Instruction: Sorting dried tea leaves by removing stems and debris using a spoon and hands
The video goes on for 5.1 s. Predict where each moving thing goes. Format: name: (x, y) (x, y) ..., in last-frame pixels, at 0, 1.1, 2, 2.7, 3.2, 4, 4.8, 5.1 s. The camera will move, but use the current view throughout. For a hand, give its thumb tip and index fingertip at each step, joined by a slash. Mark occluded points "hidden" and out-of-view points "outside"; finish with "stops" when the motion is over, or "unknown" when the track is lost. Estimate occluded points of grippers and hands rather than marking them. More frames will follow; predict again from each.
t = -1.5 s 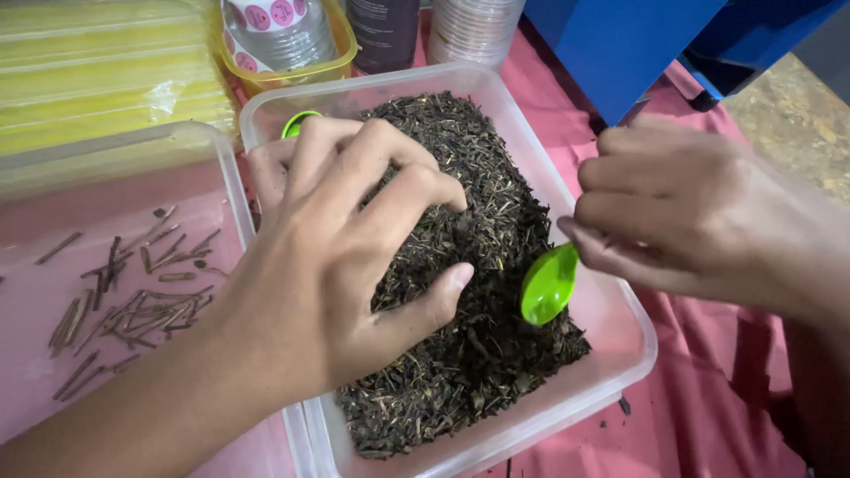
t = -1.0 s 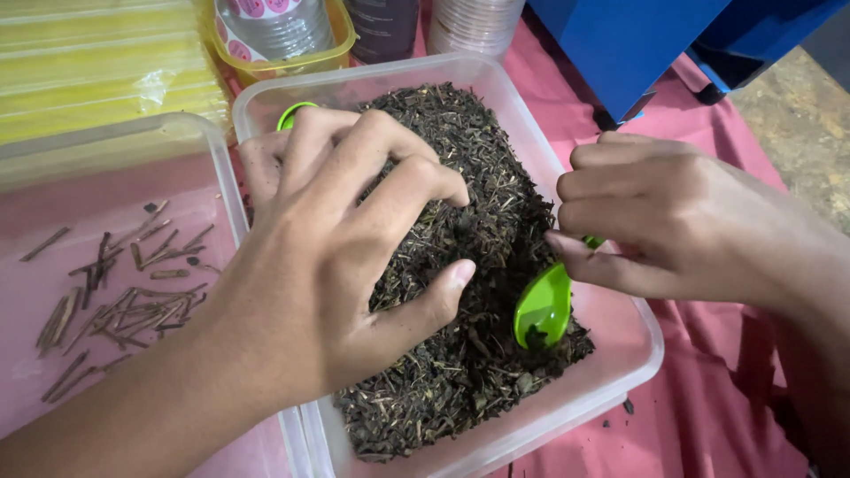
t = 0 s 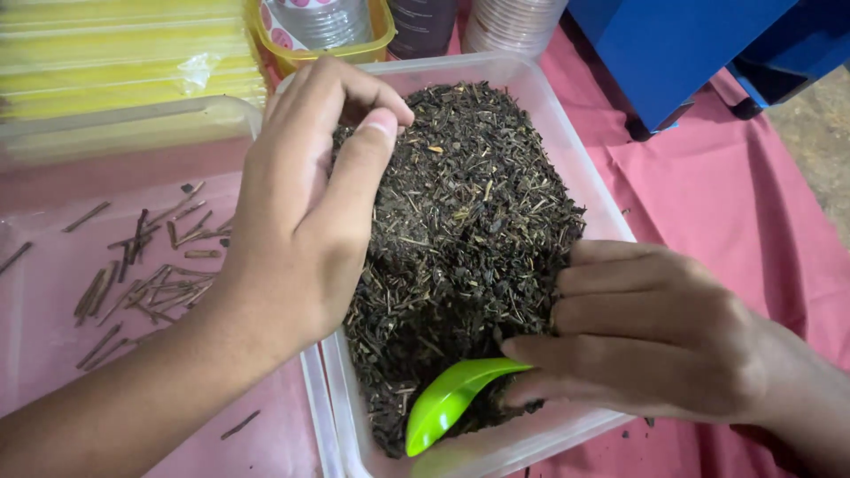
green plastic spoon: (465, 385) (440, 383) (501, 309) (514, 318) (465, 275) (473, 271) (523, 221) (519, 225)
left hand: (382, 119)/(403, 129) (375, 117)/(403, 133) (393, 123)/(411, 138) (389, 122)/(398, 114) (387, 123)/(400, 116) (398, 132)/(411, 127) (458, 369)/(407, 373) (458, 395)/(421, 381)
right hand: (503, 388)/(508, 331) (525, 373)/(448, 367) (560, 308)/(501, 272) (613, 307)/(522, 291) (529, 279)/(477, 239) (540, 283)/(484, 242) (581, 230)/(547, 206) (585, 232)/(547, 210)

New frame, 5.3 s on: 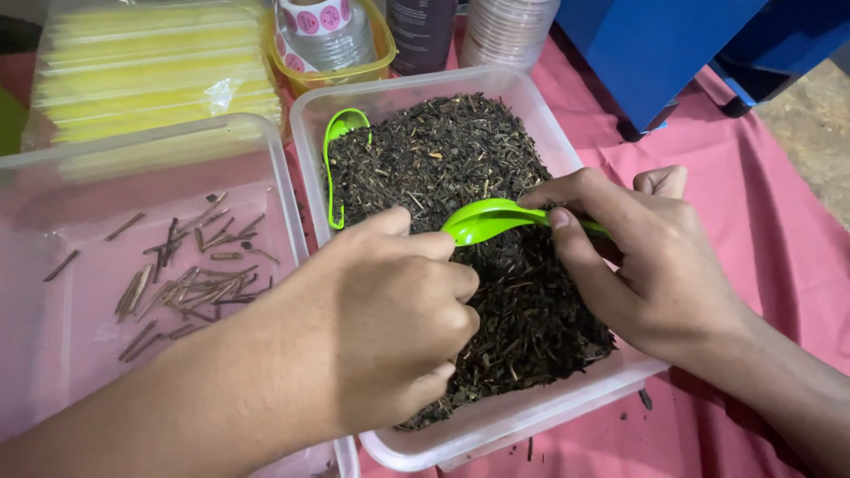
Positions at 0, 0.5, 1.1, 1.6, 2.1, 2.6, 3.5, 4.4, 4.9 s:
green plastic spoon: (507, 216) (517, 203) (518, 232) (510, 248) stops
thin brown tea stem: hidden hidden hidden hidden (506, 264) (517, 260) (528, 251) (532, 261) (528, 265)
left hand: (452, 365)/(418, 354) (478, 316)/(455, 307) (481, 233)/(480, 231) (489, 254)/(497, 233) (493, 276)/(494, 266) (506, 267)/(500, 260) (508, 252)/(500, 244) (516, 268)/(503, 263) (510, 284)/(497, 272)
right hand: (564, 218)/(530, 205) (569, 207)/(536, 191) (564, 232)/(534, 221) (522, 261)/(514, 209) (528, 279)/(525, 265) (530, 273)/(528, 259) (551, 261)/(548, 250) (555, 265)/(551, 255) (551, 266)/(555, 259)

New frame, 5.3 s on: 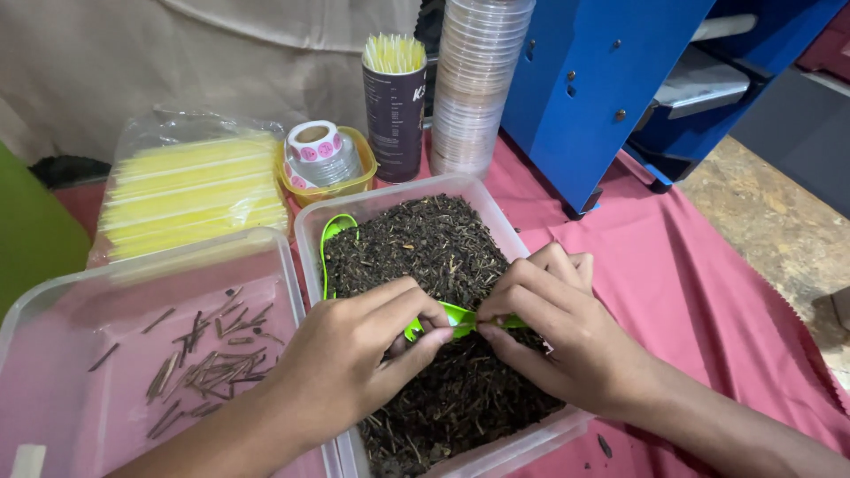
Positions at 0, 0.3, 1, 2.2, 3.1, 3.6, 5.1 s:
green plastic spoon: (462, 319) (462, 319) (443, 284) (475, 237) (465, 302) (465, 286) (456, 307)
thin brown tea stem: (469, 324) (443, 294) (394, 254) (385, 244) (395, 250) stops
left hand: (447, 336)/(443, 328) (421, 302)/(419, 315) (386, 265)/(385, 270) (381, 258)/(371, 262) (387, 265)/(380, 275) (385, 263)/(379, 275) (392, 267)/(378, 272)
right hand: (482, 328)/(481, 318) (491, 315)/(500, 290) (500, 307)/(475, 278) (530, 288)/(501, 235) (498, 310)/(476, 284) (501, 293)/(486, 268) (502, 314)/(462, 301)

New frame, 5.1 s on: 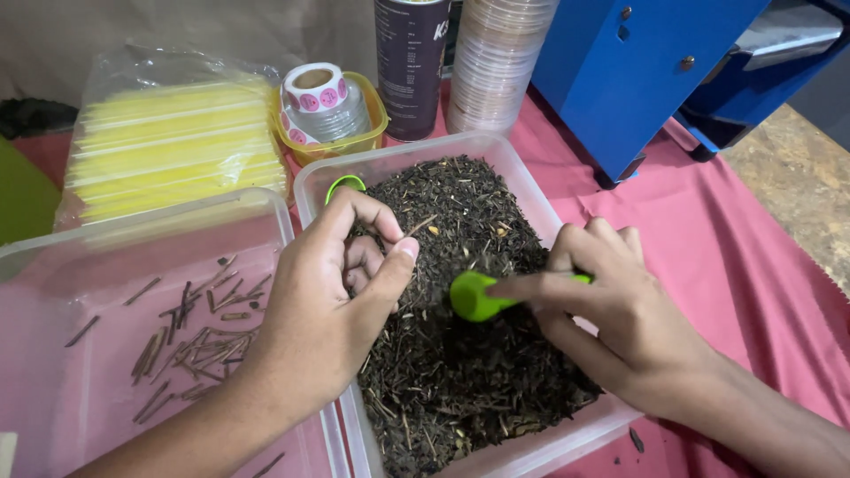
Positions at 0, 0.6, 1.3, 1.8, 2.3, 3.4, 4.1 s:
green plastic spoon: (489, 295) (502, 256) (474, 315) (514, 237) (501, 257) (487, 293) (487, 293)
thin brown tea stem: (420, 226) (420, 229) (421, 224) (424, 237) (441, 250) (497, 330) hidden
left hand: (412, 244)/(396, 250) (413, 247)/(397, 254) (412, 244)/(404, 252) (414, 253)/(410, 258) (429, 272)/(421, 267) (491, 332)/(475, 331) (364, 358)/(337, 367)
right hand: (541, 303)/(493, 287) (549, 273)/(529, 260) (543, 321)/(486, 309) (553, 272)/(524, 232) (548, 281)/(520, 256) (528, 337)/(520, 331) (398, 366)/(410, 331)

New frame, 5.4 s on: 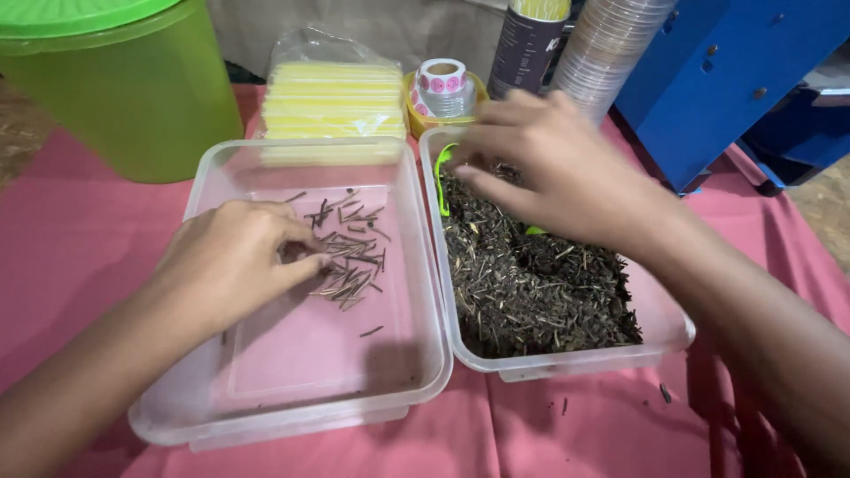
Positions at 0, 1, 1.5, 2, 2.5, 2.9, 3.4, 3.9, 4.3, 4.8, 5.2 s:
left hand: (320, 258)/(319, 249) (566, 226)/(547, 235) (561, 259)/(558, 253) (556, 246)/(552, 248) (518, 170)/(526, 156) (531, 206)/(532, 164) (493, 141)/(506, 158) (487, 140)/(507, 163) (477, 135)/(499, 153) (475, 134)/(499, 154) (485, 139)/(503, 161)
right hand: (458, 180)/(460, 169) (581, 270)/(584, 253) (568, 275)/(573, 263) (623, 210)/(618, 205) (617, 266)/(630, 263) (605, 237)/(624, 245) (487, 297)/(506, 301) (488, 306)/(492, 301) (490, 295)/(497, 290) (468, 312)/(486, 320) (519, 277)/(507, 266)

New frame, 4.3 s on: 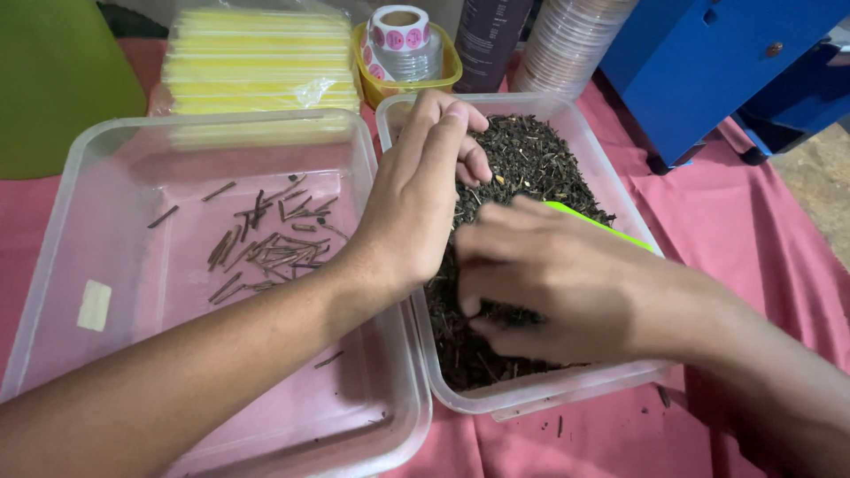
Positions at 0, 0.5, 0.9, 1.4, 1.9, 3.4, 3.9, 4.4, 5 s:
green plastic spoon: (584, 219) (584, 219) (584, 219) (584, 219) (583, 210) (577, 217) (604, 262) (618, 178) (601, 237)
short brown tea stem: hidden hidden hidden (581, 235) (557, 197) (539, 159) stops
left hand: (453, 110)/(481, 133) (451, 110)/(481, 134) (465, 117)/(487, 145) (584, 239)/(562, 234) (548, 209)/(526, 215) (527, 176)/(516, 195) stops
right hand: (475, 320)/(484, 314) (449, 348)/(472, 354) (516, 307)/(499, 291) (586, 247)/(591, 230) (619, 235)/(627, 221) (623, 233)/(614, 198) (675, 247)/(626, 250) (672, 178)/(635, 164) (619, 232)/(604, 242)

